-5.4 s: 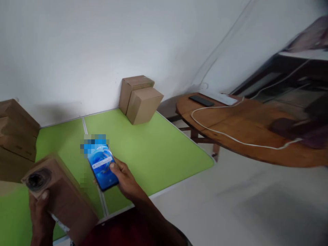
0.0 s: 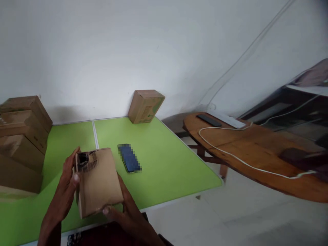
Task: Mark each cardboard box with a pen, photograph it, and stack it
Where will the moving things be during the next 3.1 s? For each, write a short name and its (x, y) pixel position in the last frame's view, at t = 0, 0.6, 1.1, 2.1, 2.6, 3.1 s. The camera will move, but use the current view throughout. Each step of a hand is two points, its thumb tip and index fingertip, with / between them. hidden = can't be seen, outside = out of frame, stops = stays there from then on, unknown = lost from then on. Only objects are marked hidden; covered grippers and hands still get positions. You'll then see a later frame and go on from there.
small plain cardboard box: (98, 182) (103, 212) (95, 208) (82, 193) (97, 199) (103, 200)
black and clear pen: hidden hidden hidden (112, 162) (138, 178) (133, 196)
left hand: (81, 170)/(78, 149) (95, 197)/(89, 168) (84, 191)/(79, 169) (76, 180)/(65, 164) (91, 191)/(74, 162) (97, 197)/(80, 165)
right hand: (103, 210)/(105, 170) (109, 192)/(109, 170) (85, 196)/(101, 170) (115, 172)/(115, 168) (134, 181)/(127, 180) (105, 203)/(101, 200)

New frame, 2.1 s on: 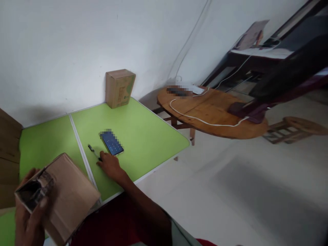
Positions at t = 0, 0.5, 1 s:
small plain cardboard box: (59, 197) (76, 197) (81, 196)
black and clear pen: (95, 154) (100, 168) (94, 191)
left hand: (45, 187)/(35, 172) (67, 192)/(44, 168) (75, 195)/(49, 169)
right hand: (100, 163)/(99, 159) (97, 170)/(95, 170) (73, 202)/(68, 201)

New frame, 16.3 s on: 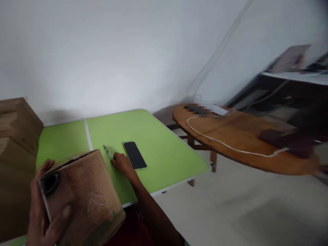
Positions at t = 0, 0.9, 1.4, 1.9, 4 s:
cardboard box with green print: hidden (92, 205) (81, 201) hidden (67, 202)
smartphone with blue screen: (135, 155) (135, 155) (133, 153) (132, 151) (102, 222)
black and clear pen: (110, 155) (118, 183) (129, 133) (118, 167) (118, 167)
right hand: (112, 160)/(113, 160) (94, 187)/(92, 189) (120, 139)/(119, 143) (124, 161)/(128, 158) outside/(91, 202)

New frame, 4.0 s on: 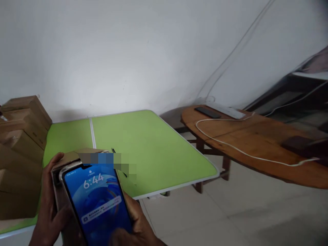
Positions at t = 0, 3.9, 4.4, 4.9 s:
small plain cardboard box: (18, 191) (18, 191) (64, 180) (64, 169)
cardboard box with green print: (69, 184) (135, 104) stops
smartphone with blue screen: (98, 204) (142, 162) stops
right hand: outside/(90, 188) (45, 218)/(51, 184) (85, 200)/(87, 162) (96, 163)/(94, 150)

